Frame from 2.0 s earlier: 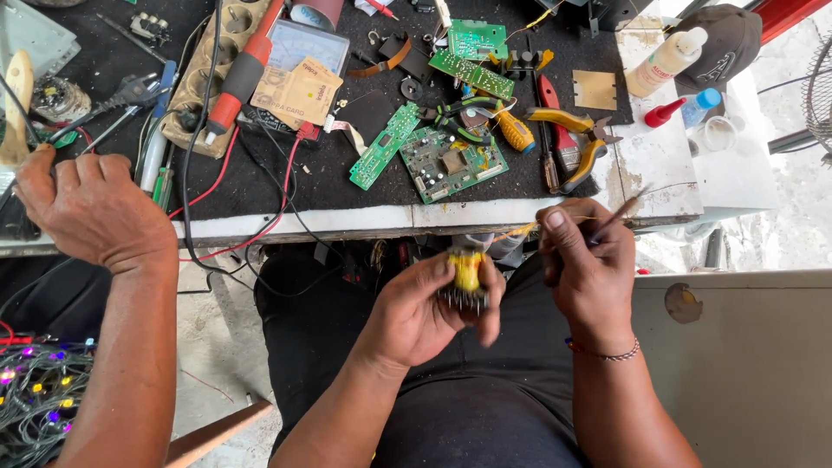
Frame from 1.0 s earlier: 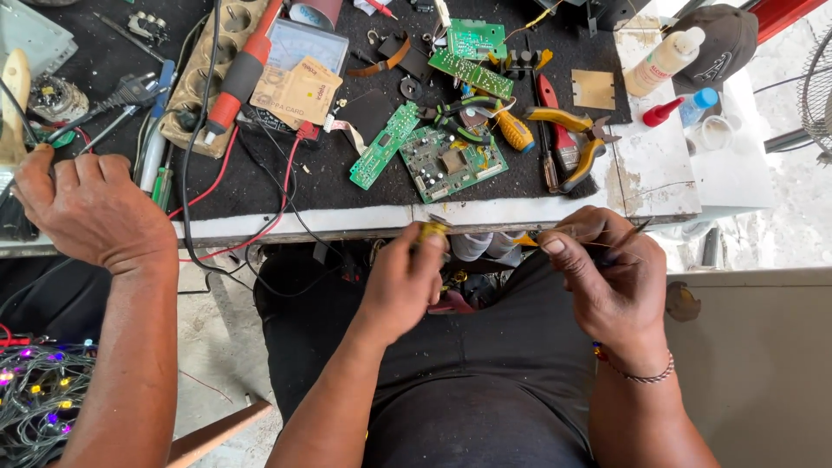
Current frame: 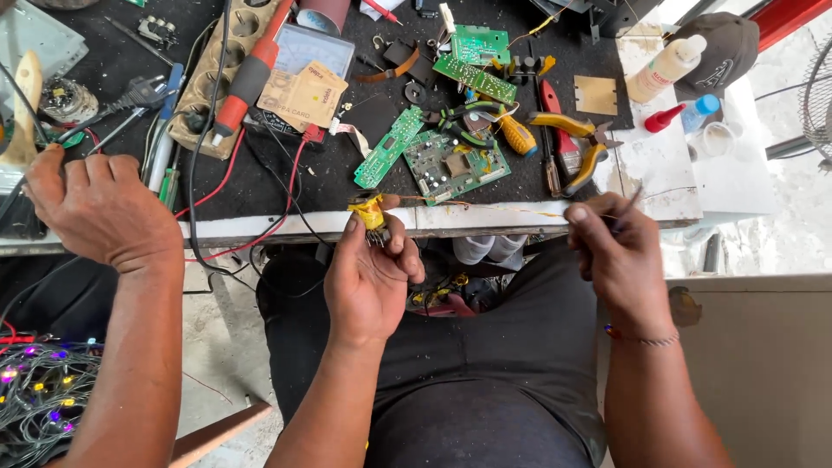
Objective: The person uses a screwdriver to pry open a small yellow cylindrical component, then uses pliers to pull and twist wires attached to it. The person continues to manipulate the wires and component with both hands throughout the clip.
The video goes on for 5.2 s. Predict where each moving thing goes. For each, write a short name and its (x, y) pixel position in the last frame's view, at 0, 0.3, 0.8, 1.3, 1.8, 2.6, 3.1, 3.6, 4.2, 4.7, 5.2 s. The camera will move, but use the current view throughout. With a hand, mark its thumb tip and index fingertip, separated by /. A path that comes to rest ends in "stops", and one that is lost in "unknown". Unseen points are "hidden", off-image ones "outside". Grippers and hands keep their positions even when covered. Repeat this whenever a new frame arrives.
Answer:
small yellow transformer bobbin: (369, 214) (320, 222) (317, 220) (464, 253) (468, 243) (464, 274) (392, 214) (476, 299) (482, 282) (460, 240) (497, 303)
thin purple metal screwdriver: (623, 214) (572, 149) (456, 134) (469, 151) stops
copper winding wire: (474, 204) (390, 181) (336, 152) (492, 195) (509, 181) (543, 175) (492, 259) (521, 243) (509, 271) (498, 268) (533, 252)
left hand: (358, 224)/(396, 199) (319, 232)/(337, 200) (320, 243)/(320, 193) (464, 268)/(466, 222) (460, 258)/(454, 230) (467, 280)/(456, 277) (377, 217)/(413, 221) (464, 306)/(501, 282) (482, 295)/(495, 259) (444, 247)/(466, 238) (479, 298)/(515, 292)
right hand: (576, 208)/(574, 226) (533, 177)/(555, 145) (469, 146)/(458, 106) (488, 218)/(468, 212) (479, 221)/(472, 217) (544, 194)/(525, 194) (550, 251)/(537, 248) (609, 190)/(549, 172) (510, 275)/(502, 271) (525, 275)/(514, 278) (569, 215)/(554, 226)

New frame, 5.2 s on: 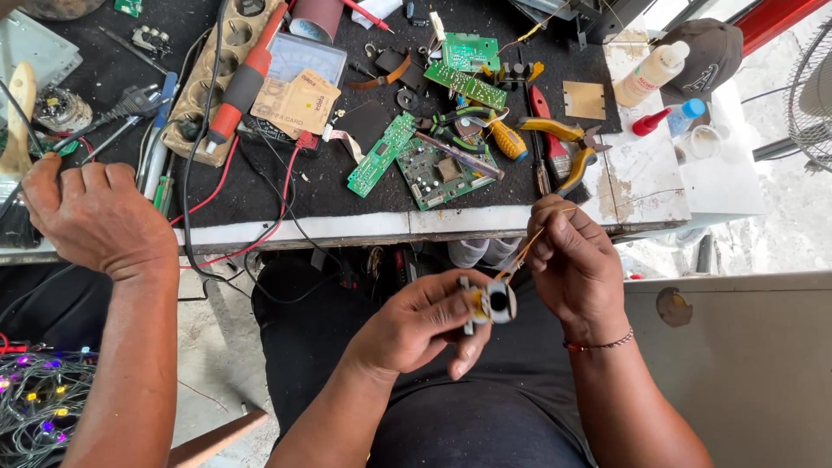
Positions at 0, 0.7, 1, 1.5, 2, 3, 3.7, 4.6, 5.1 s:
small yellow transformer bobbin: (487, 304) (481, 289) (486, 283) (459, 247) (467, 263) (439, 235) (419, 223) (413, 235) (322, 210)
copper winding wire: (523, 254) (500, 226) (520, 223) (489, 275) (523, 257) (512, 259) (543, 257) (561, 218) (475, 221)
left hand: (470, 300)/(505, 294) (471, 301)/(488, 273) (483, 297)/(489, 268) (458, 255)/(455, 234) (450, 262)/(481, 255) (419, 244)/(445, 226) (427, 235)/(417, 219) (418, 253)/(403, 248) (314, 233)/(335, 213)
right hand: (557, 216)/(543, 227) (542, 222)/(493, 203) (508, 247)/(490, 240) (522, 289)/(508, 287) (584, 245)/(571, 239) (599, 257)/(584, 246) (634, 228)/(613, 223) (673, 142)/(657, 134) (639, 196)/(623, 188)

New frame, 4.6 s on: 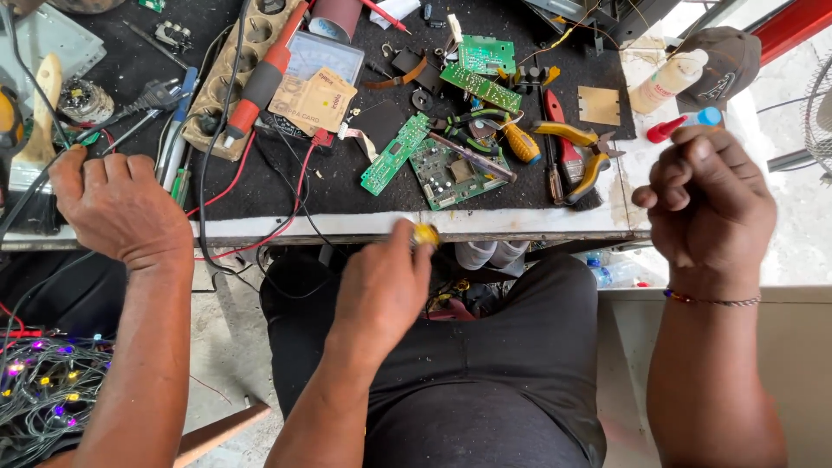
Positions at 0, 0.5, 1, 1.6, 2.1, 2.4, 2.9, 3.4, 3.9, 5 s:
small yellow transformer bobbin: (424, 237) (336, 210) hidden hidden hidden (400, 235) (334, 158) (356, 153) (384, 146) (479, 289)
copper winding wire: (572, 224) (486, 224) (449, 322) (421, 320) (366, 353) (379, 324) (424, 226) (300, 201) (389, 325) hidden
left hand: (428, 255)/(413, 249) (327, 232)/(348, 214) (114, 161)/(111, 145) (127, 156)/(108, 142) (118, 163)/(110, 144) (136, 158)/(126, 154) (315, 171)/(349, 145) outside (348, 152)/(382, 137) (463, 286)/(481, 265)
right hand: (687, 150)/(672, 142) (652, 203)/(636, 194) (714, 76)/(692, 60) (746, 107)/(731, 102) (763, 203)/(733, 204) (525, 314)/(512, 263) (482, 293)/(465, 318) (495, 330)/(493, 329) (534, 350)/(529, 265) (501, 270)/(495, 275)

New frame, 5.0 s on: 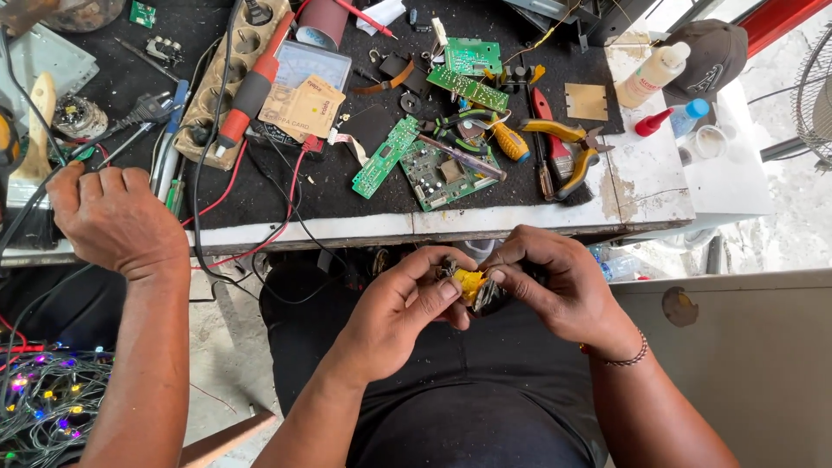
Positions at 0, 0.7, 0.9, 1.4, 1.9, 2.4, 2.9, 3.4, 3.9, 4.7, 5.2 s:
small yellow transformer bobbin: (469, 285) (435, 230) (427, 222) (450, 306) (374, 205) (412, 293) (429, 273) (327, 233) (450, 273) (404, 217) (436, 276)
copper winding wire: hidden (457, 262) (454, 261) (489, 265) (453, 249) (481, 259) (463, 263) (470, 265) (477, 267) (432, 265) hidden
left hand: (453, 282)/(471, 261) (429, 238)/(429, 226) (416, 228)/(425, 223) (439, 288)/(445, 286) (363, 212)/(368, 214) (394, 267)/(415, 265) (411, 251)/(434, 247) (311, 221)/(343, 228) (433, 251)/(448, 256) (387, 215)/(396, 220) (421, 284)/(429, 260)
right hand: (490, 265)/(485, 270) (480, 286)/(484, 289) (472, 292)/(478, 296) (528, 236)/(540, 248) (507, 290)/(520, 304) (548, 232)/(553, 246) (485, 282)/(475, 240) (502, 310)/(484, 271) (480, 277)/(474, 284) (458, 304)/(452, 285) (452, 314)/(444, 261)

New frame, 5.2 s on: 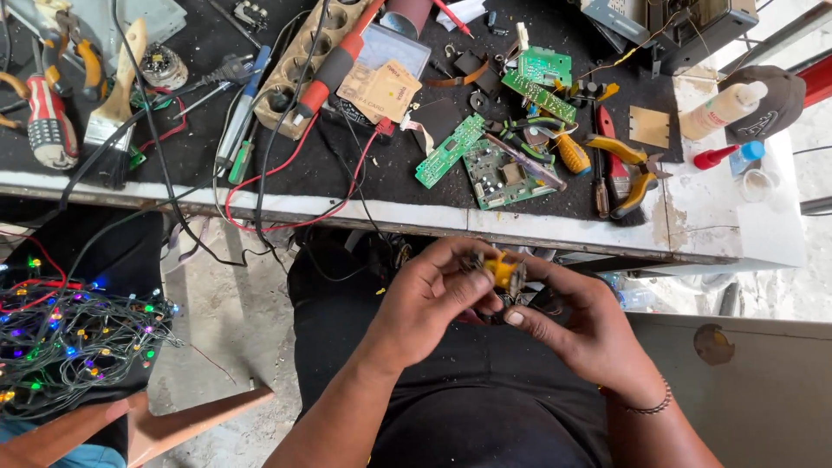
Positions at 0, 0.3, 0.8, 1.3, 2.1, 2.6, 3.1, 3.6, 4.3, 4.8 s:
small yellow transformer bobbin: (499, 273) (510, 291) (524, 291) (538, 307) (502, 306) (493, 294) (490, 293) (455, 261) (470, 304) (490, 342)
left hand: (487, 278)/(496, 255) (496, 305)/(506, 272) (532, 314)/(525, 261) (547, 348)/(538, 277) (476, 289)/(507, 291) (475, 287)/(491, 267) (478, 290)/(499, 276) (448, 272)/(447, 257) (451, 291)/(470, 286) (478, 334)/(488, 323)
right hand: (509, 312)/(504, 260) (524, 307)/(516, 298) (532, 305)/(534, 305) (546, 320)/(542, 336) (532, 324)/(525, 329) (521, 316)/(518, 306) (528, 299)/(529, 293) (530, 313)/(532, 310) (522, 314)/(519, 274) (512, 334)/(496, 329)

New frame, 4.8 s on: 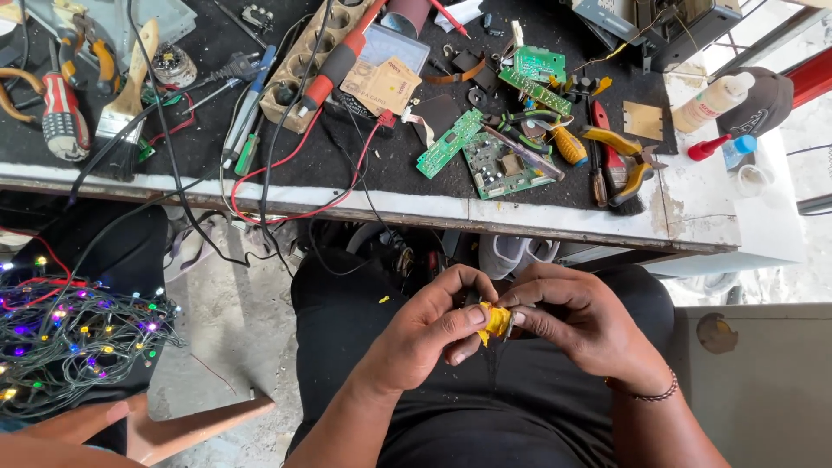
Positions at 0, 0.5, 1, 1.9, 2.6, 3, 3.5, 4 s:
small yellow transformer bobbin: (494, 320) (456, 263) (484, 324) (291, 301) (464, 327) (279, 271) (483, 345) (466, 253)
copper winding wire: hidden (486, 293) (525, 286) (464, 262) (496, 308) (413, 249) (446, 269) (485, 292)
left hand: (482, 311)/(492, 301) (440, 259)/(450, 254) (478, 316)/(492, 302) (302, 281)/(306, 289) (474, 304)/(473, 316) (263, 247)/(282, 257) (498, 319)/(502, 338) (455, 258)/(457, 227)
right hand: (515, 311)/(500, 308) (512, 314)/(520, 323) (558, 250)/(559, 261) (621, 238)/(609, 250) (523, 311)/(511, 328) (538, 321)/(529, 310) (501, 346)/(485, 296) (512, 314)/(497, 309)

